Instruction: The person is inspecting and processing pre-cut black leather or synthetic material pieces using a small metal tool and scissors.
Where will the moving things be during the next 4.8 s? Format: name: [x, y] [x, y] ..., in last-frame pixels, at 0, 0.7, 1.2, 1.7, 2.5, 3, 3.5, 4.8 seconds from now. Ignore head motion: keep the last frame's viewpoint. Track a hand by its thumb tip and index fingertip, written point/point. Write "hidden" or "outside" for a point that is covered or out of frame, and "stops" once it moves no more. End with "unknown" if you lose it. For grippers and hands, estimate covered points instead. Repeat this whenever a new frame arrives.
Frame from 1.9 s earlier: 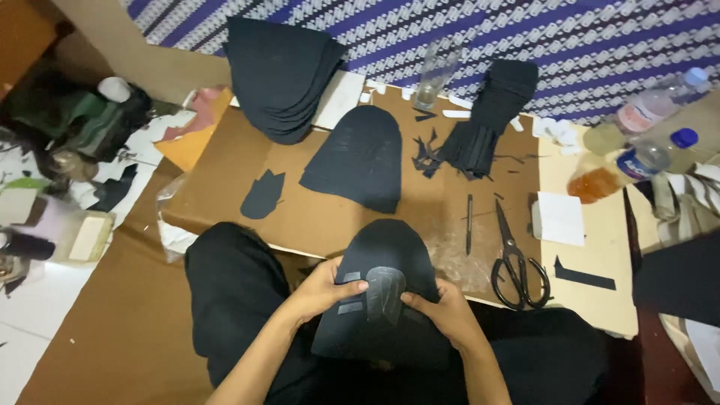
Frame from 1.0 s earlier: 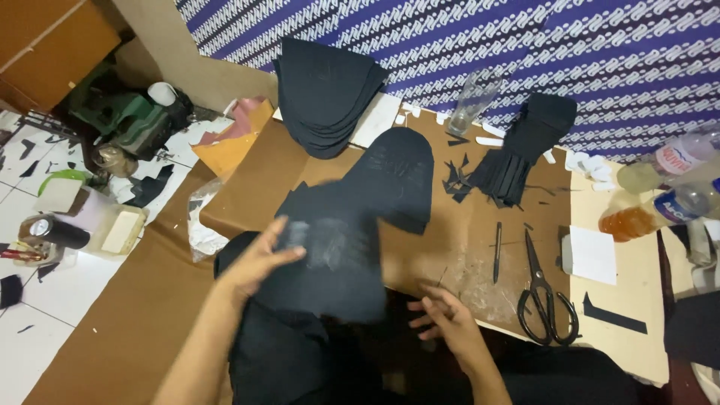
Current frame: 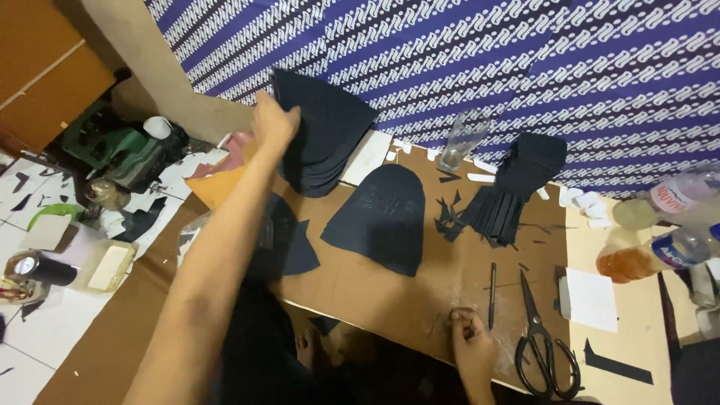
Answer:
black rounded panel with patch: [319, 118] [313, 34] [312, 130] stops
black rounded panel with patch: [380, 219] [380, 219] [380, 219] [390, 219] [385, 246] [472, 310] [525, 316] [525, 327]
black rounded panel with patch: hidden hidden hidden hidden hidden [387, 248] [391, 252] [402, 218]
left hand: [298, 109]/[270, 101] [277, 22]/[291, 13] [285, 126]/[265, 126] [369, 219]/[346, 205] [362, 246]/[356, 230] [419, 321]/[434, 301] [370, 250]/[349, 233] [393, 217]/[390, 202]
right hand: [457, 316]/[452, 320] [458, 319]/[452, 316] [457, 317]/[451, 317] [457, 318]/[452, 317] [413, 272]/[431, 257] [490, 338]/[493, 322] [552, 347]/[552, 321] [557, 355]/[560, 328]

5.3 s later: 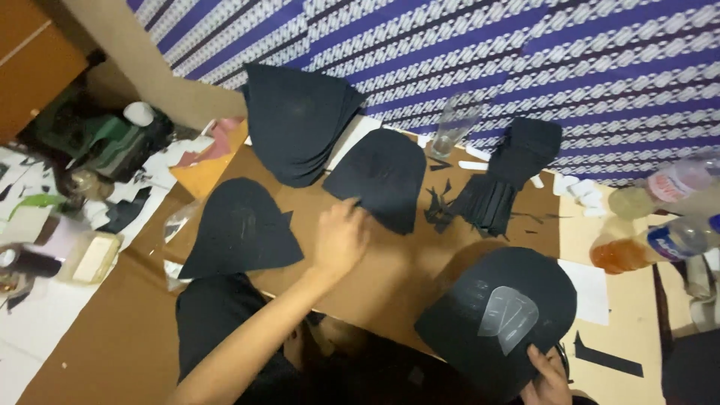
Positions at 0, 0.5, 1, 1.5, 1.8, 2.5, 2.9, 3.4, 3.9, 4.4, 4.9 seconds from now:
black rounded panel with patch: [241, 231] [253, 231] [299, 227] [390, 186] [381, 186] stops
black rounded panel with patch: [501, 318] [492, 319] [500, 318] [491, 320] [450, 324] [403, 329] [345, 284] [351, 275] [349, 289] [342, 283] [342, 283]
large black scissors: [554, 364] [554, 364] [554, 364] [554, 364] [554, 364] [554, 364] [554, 364] [554, 364] [554, 364] [554, 364] [531, 335]
black material strip: [611, 361] [611, 361] [611, 361] [611, 361] [611, 361] [611, 361] [611, 361] [611, 361] [598, 354] [588, 381] [431, 354]
left hand: [364, 227]/[366, 215] [233, 231]/[201, 217] [285, 215]/[264, 176] [366, 171]/[357, 140] [396, 263]/[400, 264] [397, 328]/[387, 326] [330, 274]/[324, 264] [352, 260]/[330, 246] [350, 275]/[350, 250] [424, 357]/[439, 367] [433, 345]/[429, 330]
right hand: [536, 339]/[532, 319] [526, 341]/[526, 314] [535, 343]/[536, 318] [528, 345]/[528, 317] [487, 341]/[484, 306] [429, 354]/[432, 348] [428, 369]/[432, 346] [586, 365]/[594, 348] [597, 362]/[600, 348] [598, 403]/[585, 387] [522, 355]/[542, 349]

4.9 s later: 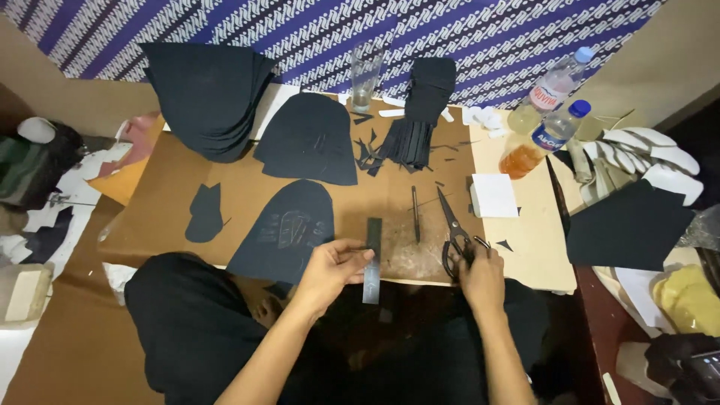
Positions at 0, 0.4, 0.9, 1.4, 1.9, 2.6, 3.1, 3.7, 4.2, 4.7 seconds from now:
large black scissors: [457, 234] [455, 235] [430, 255] [433, 252] [393, 305] [394, 289] [394, 292] [395, 296] [391, 302] [394, 295]
black material strip: [372, 261] [367, 250] [383, 247] [392, 236] [375, 178] [394, 208] [395, 212] [396, 215] [393, 216] [397, 226]
left hand: [372, 253]/[369, 246] [367, 246]/[360, 225] [375, 246]/[385, 237] [382, 272]/[388, 253] [370, 221]/[372, 194] [384, 247]/[391, 223] [386, 250]/[391, 226] [386, 252]/[393, 229] [387, 238]/[392, 216] [390, 248]/[396, 224]
right hand: [456, 257]/[471, 249] [453, 259]/[471, 250] [392, 282]/[408, 282] [394, 274]/[417, 278] [379, 321]/[373, 311] [379, 314]/[375, 313] [381, 315]/[373, 312] [380, 315]/[370, 316] [373, 319]/[377, 310] [379, 311]/[379, 305]

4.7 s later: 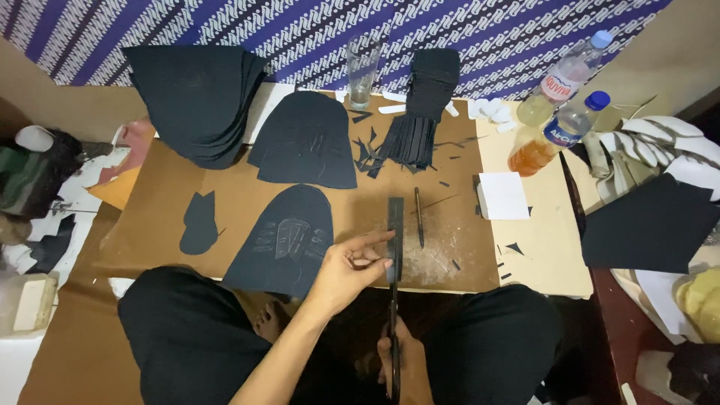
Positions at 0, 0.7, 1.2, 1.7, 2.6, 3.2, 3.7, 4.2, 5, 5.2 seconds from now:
large black scissors: [394, 313] [392, 311] [394, 310] [396, 302] [397, 285] [394, 271] [403, 277] [392, 291] [385, 284] [385, 285]
black material strip: [395, 239] [391, 243] [393, 251] [395, 250] [392, 247] [388, 241] [368, 231] [361, 222] stops
left hand: [389, 262]/[395, 235] [386, 254]/[391, 229] [388, 261]/[392, 233] [390, 245]/[395, 219] [389, 242]/[389, 217] [386, 236]/[386, 214] [369, 230]/[364, 208] [358, 226]/[359, 227] [353, 229]/[355, 221] [354, 230]/[356, 222]
right hand: [379, 327]/[380, 316] [374, 331]/[374, 328] [377, 320]/[378, 328] [380, 317]/[378, 330] [380, 295]/[378, 308] [381, 270]/[380, 294] [393, 277]/[389, 295] [385, 307]/[384, 318] stops

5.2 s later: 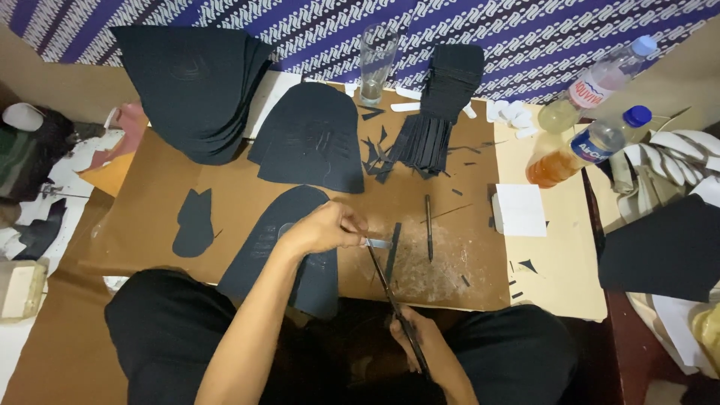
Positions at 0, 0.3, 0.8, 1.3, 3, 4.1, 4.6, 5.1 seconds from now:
large black scissors: [394, 306] [396, 306] [396, 305] [397, 302] [461, 275] stops
black material strip: [372, 242] [372, 243] [374, 242] [369, 238] [342, 238] stops
right hand: [388, 320]/[390, 331] [387, 318]/[389, 330] [388, 314]/[394, 331] [388, 307]/[408, 327] unknown

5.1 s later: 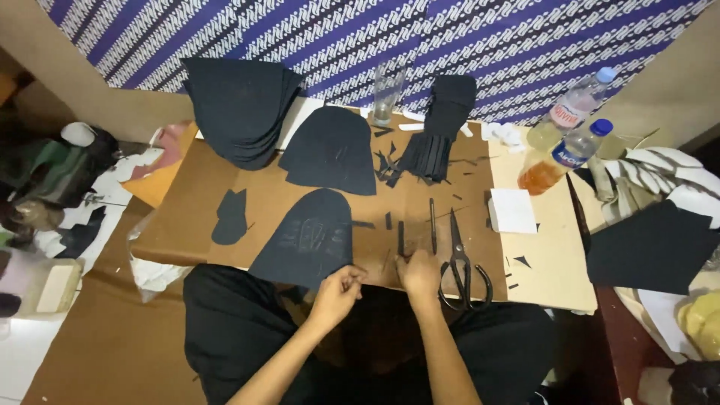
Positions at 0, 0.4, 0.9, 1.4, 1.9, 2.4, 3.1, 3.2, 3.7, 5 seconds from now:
large black scissors: [460, 260] [460, 260] [460, 260] [458, 259] [459, 276] [394, 311] [390, 306] [390, 306] [389, 304] [384, 301]
black material strip: [360, 224] [360, 224] [361, 226] [362, 220] [372, 227] [379, 242] [381, 246] [381, 246] [376, 244] [368, 244]
left hand: [359, 280]/[365, 274] [379, 261]/[378, 260] [354, 229]/[355, 222] [354, 224]/[358, 219] [363, 226]/[371, 227] [374, 243]/[377, 245] [378, 247]/[377, 253] [378, 247]/[377, 253] [375, 245]/[376, 250] [364, 247]/[367, 245]
right hand: [396, 253]/[408, 259] [397, 276]/[400, 275] [405, 252]/[413, 255] [452, 275]/[474, 270] [437, 295]/[438, 285] [387, 322]/[387, 335] [380, 318]/[388, 334] stops

